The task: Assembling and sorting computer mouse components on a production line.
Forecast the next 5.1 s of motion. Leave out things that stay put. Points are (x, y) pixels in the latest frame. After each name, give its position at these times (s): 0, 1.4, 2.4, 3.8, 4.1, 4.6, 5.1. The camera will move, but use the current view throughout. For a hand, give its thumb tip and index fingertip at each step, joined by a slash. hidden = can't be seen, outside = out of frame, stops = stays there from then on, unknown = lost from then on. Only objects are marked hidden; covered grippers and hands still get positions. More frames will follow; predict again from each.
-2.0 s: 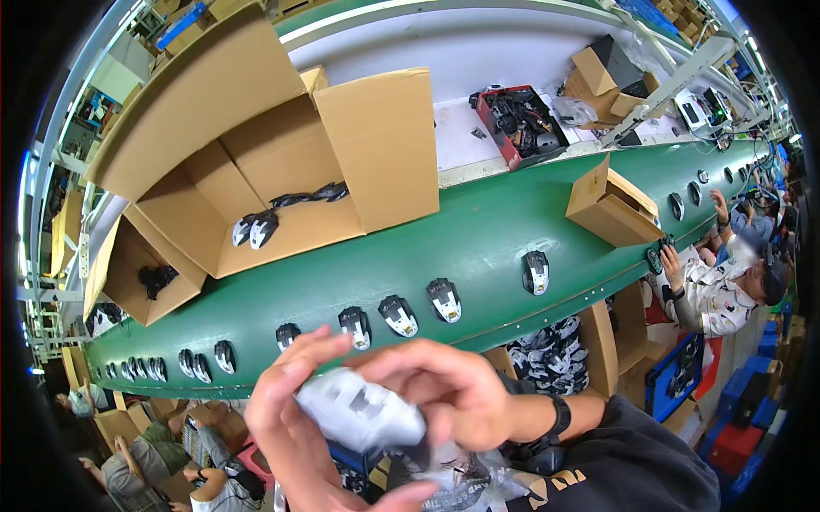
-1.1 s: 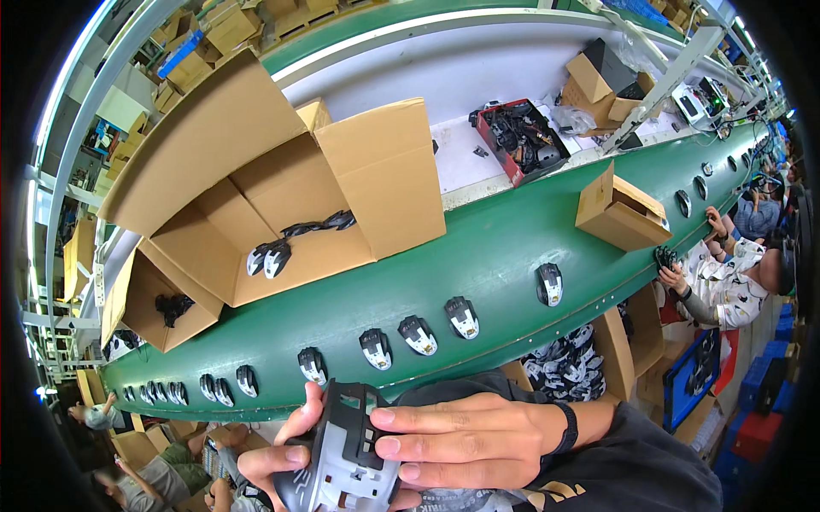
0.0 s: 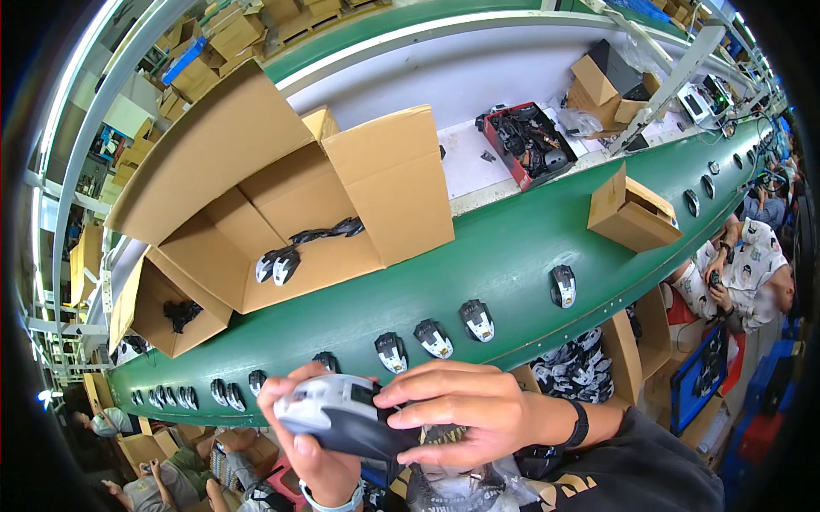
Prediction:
white plastic mouse frame: (336, 410) (355, 427) (358, 441) hidden hidden hidden hidden
black mouse side panel: (365, 435) (381, 398) (415, 370) (509, 453) hidden hidden hidden
left hand: (300, 441)/(286, 376) (347, 410)/(311, 383) (342, 424)/(321, 392) (294, 483)/(318, 468) (421, 451)/(433, 466) (574, 493)/(560, 501) (527, 507)/outside
right hand: (409, 462)/(402, 413) (414, 438)/(394, 394) (434, 376)/(425, 379) (516, 467)/(525, 452) (534, 465)/(536, 456) outside/(579, 511) outside/(551, 504)

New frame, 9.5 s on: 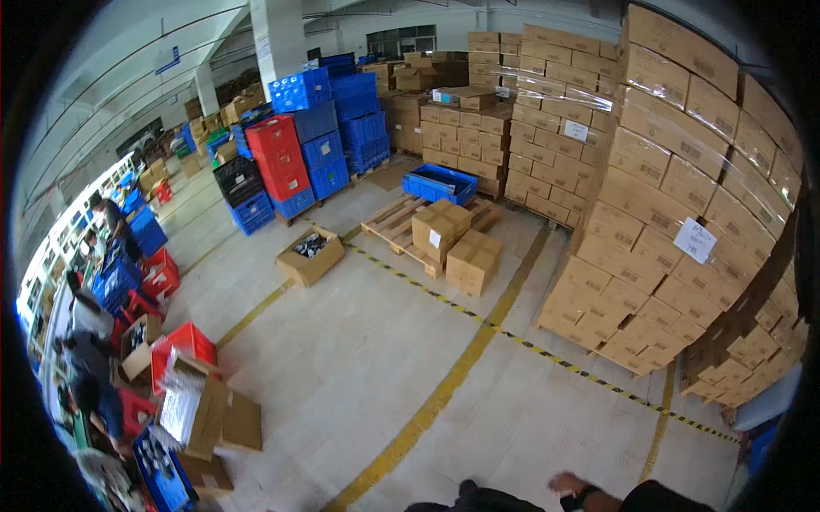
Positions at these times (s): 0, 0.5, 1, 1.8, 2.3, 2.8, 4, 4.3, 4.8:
shallow blue plastic tray: (439, 183) (439, 183) (439, 183) (439, 183) hidden hidden (133, 380) (108, 438) hidden
left hand: outside (313, 384)/(316, 388) (324, 303)/(327, 308) (340, 199)/(342, 201) (357, 196)/(362, 196) (341, 245)/(347, 253) (297, 456)/(306, 462) (268, 510)/outside outside
right hand: (550, 482)/(546, 487) (364, 176)/(371, 175) (398, 142)/(399, 141) (417, 191)/(422, 189) unknown

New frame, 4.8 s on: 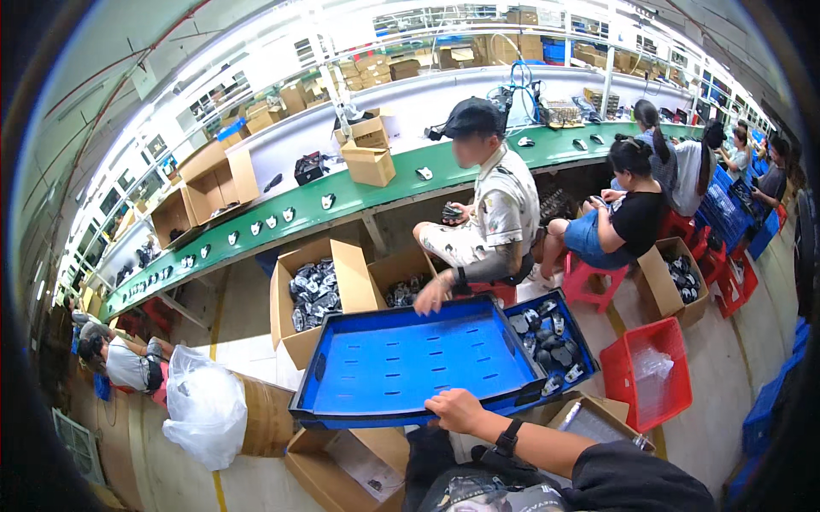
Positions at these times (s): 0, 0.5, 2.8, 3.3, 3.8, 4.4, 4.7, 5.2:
white plastic mouse frame: hidden hidden hidden hidden hidden (190, 251) (205, 238) (244, 191)
shallow blue plastic tray: (416, 365) (377, 273) (499, 364) stops
small cardboard box: (369, 164) (369, 164) (364, 158) (366, 156) (231, 199) (199, 220) (220, 205) (261, 180)
left hand: outside (305, 405)/(306, 414) unknown
right hand: (432, 425)/(435, 411) (351, 331)/(355, 325) (341, 169)/(351, 155) (346, 160)/(350, 153) (235, 190)/(232, 185) (186, 220)/(184, 217) (215, 207)/(213, 203) (254, 184)/(254, 182)

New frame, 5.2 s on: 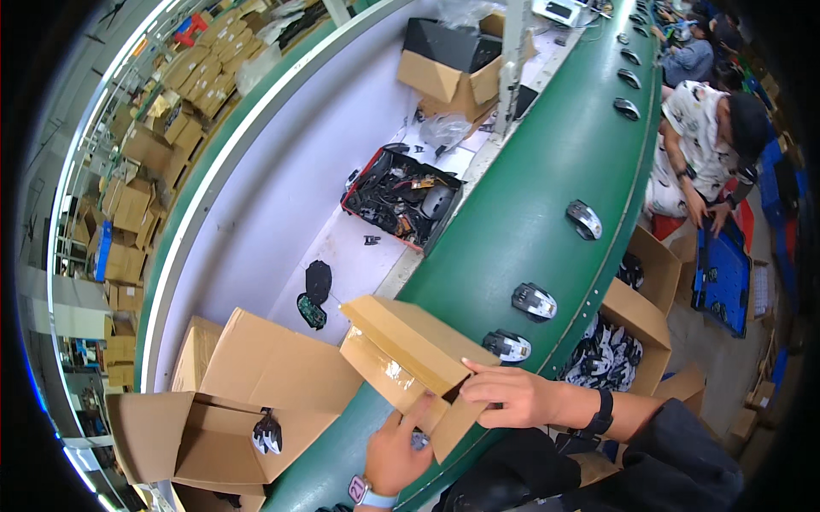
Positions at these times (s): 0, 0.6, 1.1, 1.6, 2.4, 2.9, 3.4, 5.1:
white plastic mouse frame: (419, 439) hidden hidden hidden hidden hidden hidden (369, 363)
small cardboard box: (413, 365) (399, 384) (405, 393) (417, 352) (415, 334) (407, 357) (422, 369) (357, 280)
mouse base with green circuit board: (311, 311) (313, 317) (273, 323) (601, 280) hidden hidden hidden hidden
large open cardboard box: (237, 422) (237, 422) (237, 422) hidden hidden (269, 433) (217, 438) (250, 376)
black and white mouse: (366, 489) (366, 489) (366, 489) (366, 489) (366, 489) (366, 489) (366, 489) (439, 282)
left hand: (433, 437)/(416, 397) (408, 453)/(408, 425) (407, 456)/(414, 426) (397, 442)/(398, 410) (379, 413)/(382, 403) (396, 430)/(399, 403) (412, 444)/(406, 426) (349, 339)/(337, 309)
right hand: (486, 411)/(492, 411) (313, 309)/(298, 316) (289, 325)/(268, 312) (607, 280)/(609, 269) (559, 345)/(552, 338) (336, 498)/(305, 477) (238, 410)/(214, 391) (551, 242)/(478, 237)

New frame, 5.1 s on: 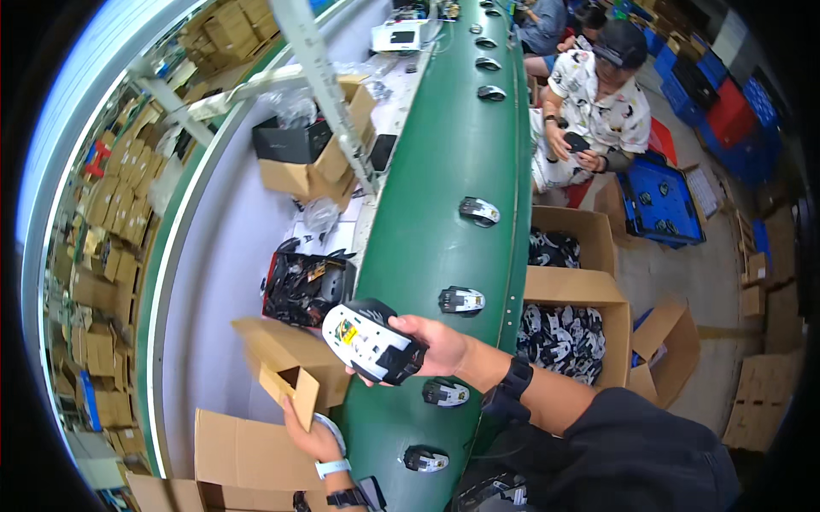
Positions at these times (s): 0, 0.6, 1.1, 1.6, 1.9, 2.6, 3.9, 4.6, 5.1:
white plastic mouse frame: (331, 433) (333, 435) hidden hidden hidden hidden hidden outside outside
small cardboard box: (297, 369) (287, 354) stops
black and white mouse: (373, 342) (418, 325) (484, 279) (457, 341) (460, 384) hidden outside (536, 484) (499, 470)
left hand: (308, 419)/(288, 398) (313, 411)/(286, 397) (364, 481)/(365, 472) (465, 419)/(459, 406) (485, 377)/(473, 367) (498, 358)/(482, 350) outside outside/(606, 502) outside/(525, 490)
right hand: (392, 311)/(342, 323) (485, 319)/(443, 266) (518, 283)/(502, 279) (501, 345)/(486, 338) (497, 380)/(494, 361) (510, 359)/(502, 339) outside (670, 489)/(628, 477) (619, 489)/(590, 450)

